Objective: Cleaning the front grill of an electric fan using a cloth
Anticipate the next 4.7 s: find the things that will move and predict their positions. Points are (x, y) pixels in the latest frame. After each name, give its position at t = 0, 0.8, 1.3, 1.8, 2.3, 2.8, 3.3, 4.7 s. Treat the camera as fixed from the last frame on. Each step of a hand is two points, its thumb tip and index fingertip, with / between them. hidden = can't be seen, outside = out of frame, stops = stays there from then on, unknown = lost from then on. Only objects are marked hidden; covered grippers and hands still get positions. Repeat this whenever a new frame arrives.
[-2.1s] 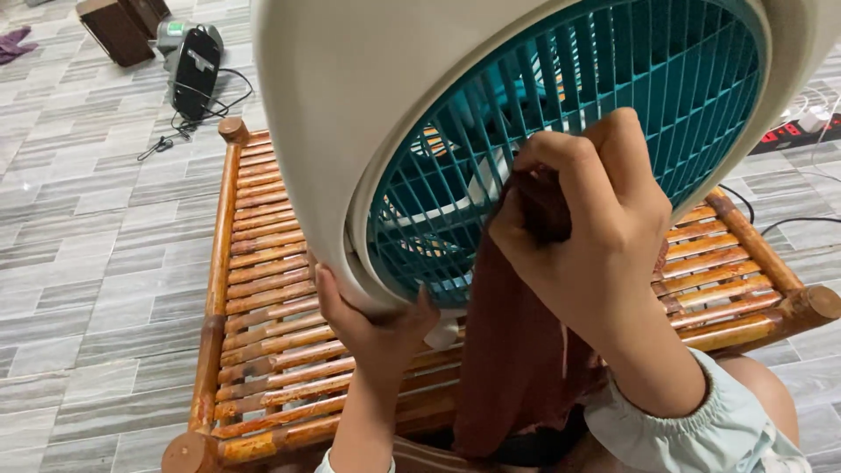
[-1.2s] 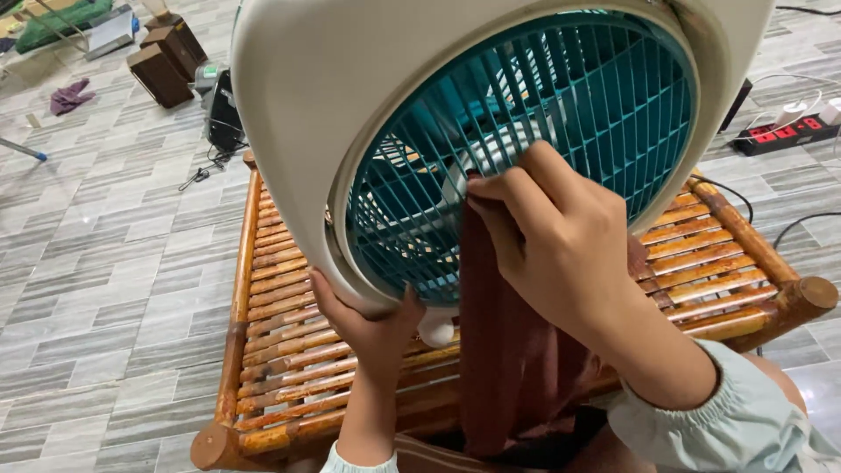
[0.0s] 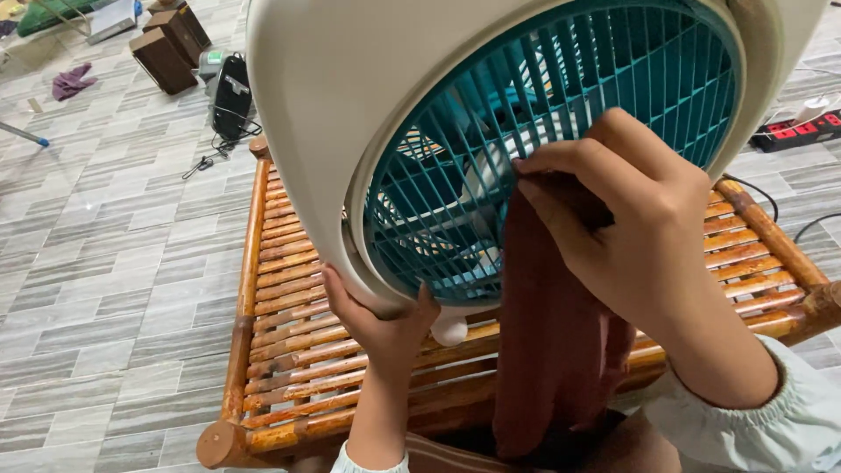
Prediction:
dark maroon cloth: (555, 328) (561, 335) (568, 346) (565, 352) (560, 353) (567, 330) (570, 340) (576, 341)
right hand: (530, 181)/(528, 160) (490, 140)/(506, 149) (509, 162)/(508, 149) (522, 198)/(515, 180) (532, 214)/(532, 196) (575, 189)/(573, 174) (558, 169)/(557, 154) (537, 194)/(550, 154)

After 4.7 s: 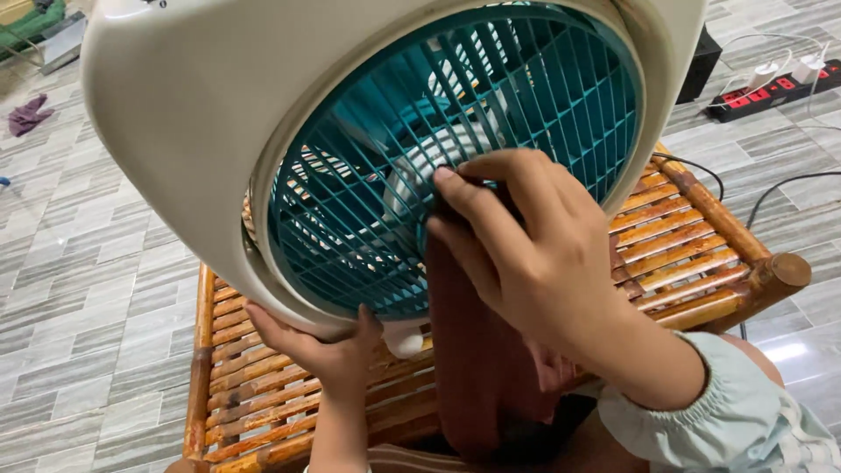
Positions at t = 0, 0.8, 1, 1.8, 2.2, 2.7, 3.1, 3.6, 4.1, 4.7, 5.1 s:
dark maroon cloth: (486, 352) (492, 366) (492, 343) (479, 345) (493, 351) (506, 363) (513, 363) (524, 322) (532, 288) (548, 279) (539, 282)
left hand: (363, 301)/(254, 307) (368, 304)/(257, 312) (368, 304)/(260, 309) (368, 309)/(257, 303) (371, 310)/(259, 309) (371, 314)/(258, 316) (374, 305)/(265, 309) (377, 306)/(270, 314) (381, 303)/(275, 319) (382, 307)/(276, 305) (379, 306)/(277, 316)
right hand: (439, 209)/(440, 170) (456, 229)/(448, 178) (461, 201)/(463, 155) (433, 141)/(420, 123) (436, 144)/(428, 127) (429, 152)/(418, 145) (450, 158)/(443, 154) (434, 118)/(429, 120) (459, 125)/(459, 114) (518, 163)/(506, 126) (524, 165)/(508, 145)

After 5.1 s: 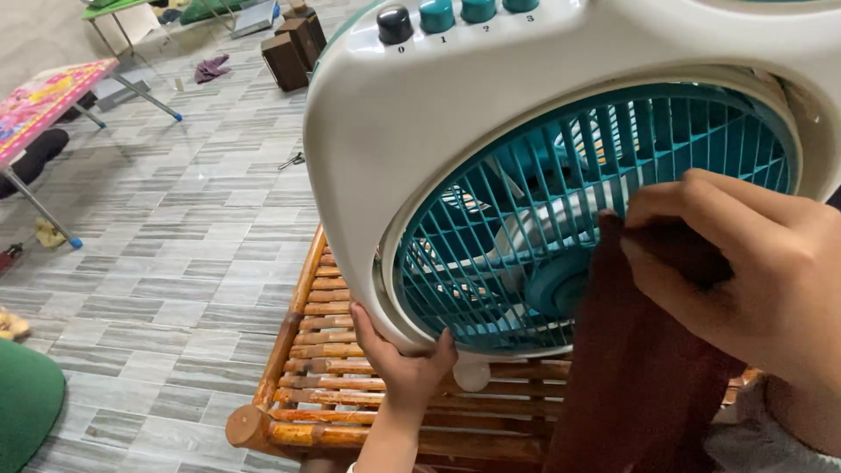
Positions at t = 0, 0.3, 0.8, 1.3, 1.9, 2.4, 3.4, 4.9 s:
dark maroon cloth: (633, 368) (628, 365) (613, 354) (628, 359) (639, 361) (652, 357) (640, 362) (640, 346)
right hand: (651, 244)/(642, 221) (629, 247)/(631, 215) (594, 181)/(626, 175) (597, 211)/(619, 213) (596, 193)/(631, 218) (605, 203)/(648, 217) (606, 236)/(656, 251) (605, 213)/(613, 219)

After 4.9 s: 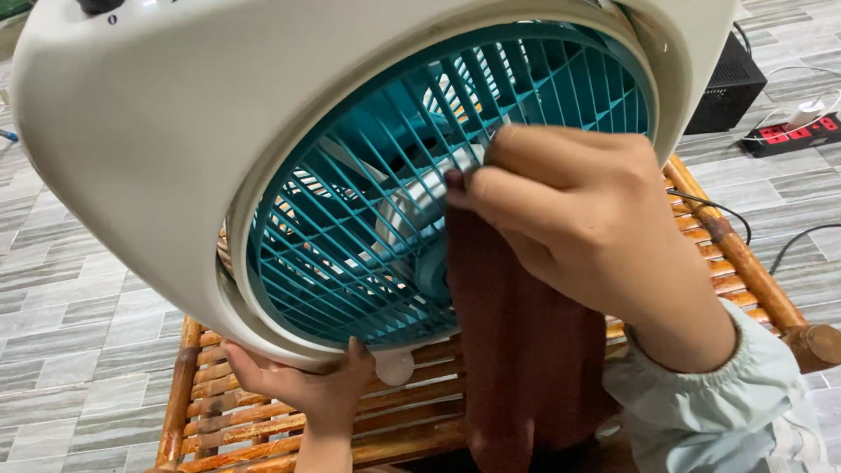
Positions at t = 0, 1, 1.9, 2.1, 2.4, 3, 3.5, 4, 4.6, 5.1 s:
dark maroon cloth: (523, 342) (529, 343) (524, 331) (512, 327) (540, 336) (544, 332) (547, 318) (542, 324) (545, 308) (550, 314)
left hand: (352, 329)/(233, 350) (352, 328)/(234, 346) (354, 332)/(233, 347) (350, 330)/(228, 352) (353, 329)/(236, 350) (349, 334)/(238, 350) (332, 340)/(237, 344) (344, 346)/(237, 348) (359, 330)/(242, 347) (358, 333)/(241, 348)
right hand: (466, 190)/(472, 197) (488, 222)/(519, 222) (489, 181)/(512, 178) (463, 148)/(489, 151) (473, 189)/(500, 190) (483, 183)/(497, 191) (495, 180)/(539, 191) (505, 190)/(525, 198) (499, 141)/(541, 159) (503, 163)/(537, 173)

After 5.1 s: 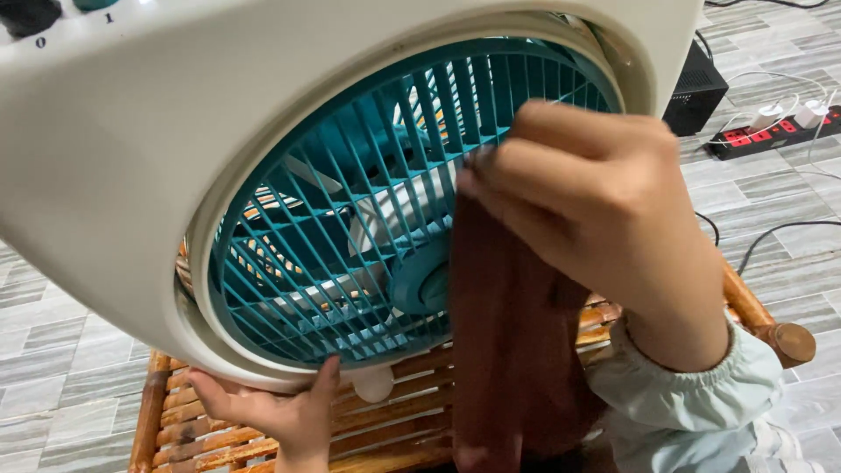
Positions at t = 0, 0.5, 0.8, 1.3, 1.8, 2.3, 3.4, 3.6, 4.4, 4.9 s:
dark maroon cloth: (519, 335) (518, 347) (507, 336) (514, 343) (525, 345) (553, 343) (506, 416) outside outside outside
left hand: (330, 350)/(199, 375) (328, 355)/(191, 377) (327, 351)/(190, 376) (331, 352)/(193, 379) (333, 355)/(195, 379) (329, 351)/(195, 381) (322, 364)/(169, 394) (320, 375)/(163, 413) (326, 420)/(325, 396) outside
right hand: (469, 177)/(503, 188) (472, 213)/(498, 209) (457, 166)/(485, 165) (459, 189)/(500, 194) (470, 203)/(508, 203) (500, 242)/(519, 218) (496, 295)/(487, 287) (442, 470)/(407, 456) outside outside

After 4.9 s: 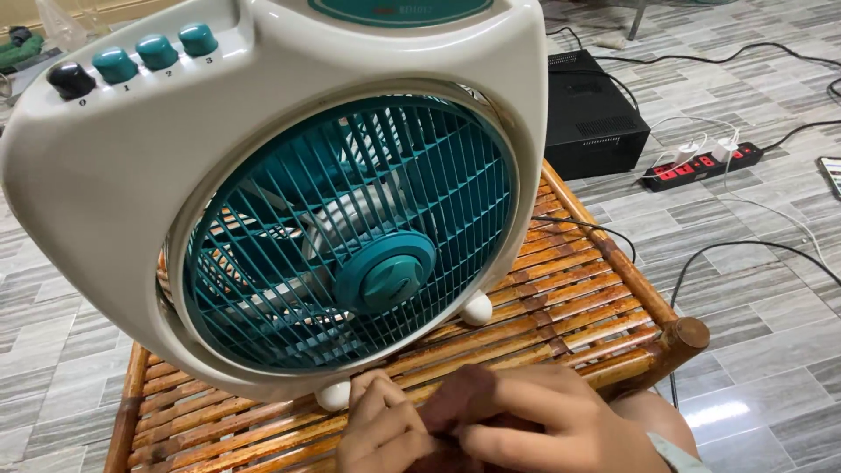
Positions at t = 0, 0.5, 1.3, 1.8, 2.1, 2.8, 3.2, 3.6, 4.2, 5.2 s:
dark maroon cloth: (453, 414) (449, 414) (481, 398) (469, 416) (459, 411) (489, 406) (474, 401) (460, 403) (471, 421) (473, 428)
left hand: (440, 438)/(429, 448) (424, 438)/(417, 419) (442, 415)/(439, 362) (460, 416)/(451, 365) (470, 423)/(457, 376) (425, 413)/(419, 407) (423, 424)/(420, 393) (425, 407)/(412, 352) (433, 420)/(445, 392) (440, 426)/(447, 403)
right hand: (466, 459)/(474, 442) (491, 436)/(464, 398) (514, 424)/(488, 390) (488, 401)/(505, 408) (471, 410)/(473, 410) (516, 380)/(515, 369) (493, 368)/(495, 364) (466, 400)/(460, 399) (480, 450)/(429, 348) (536, 446)/(473, 429)

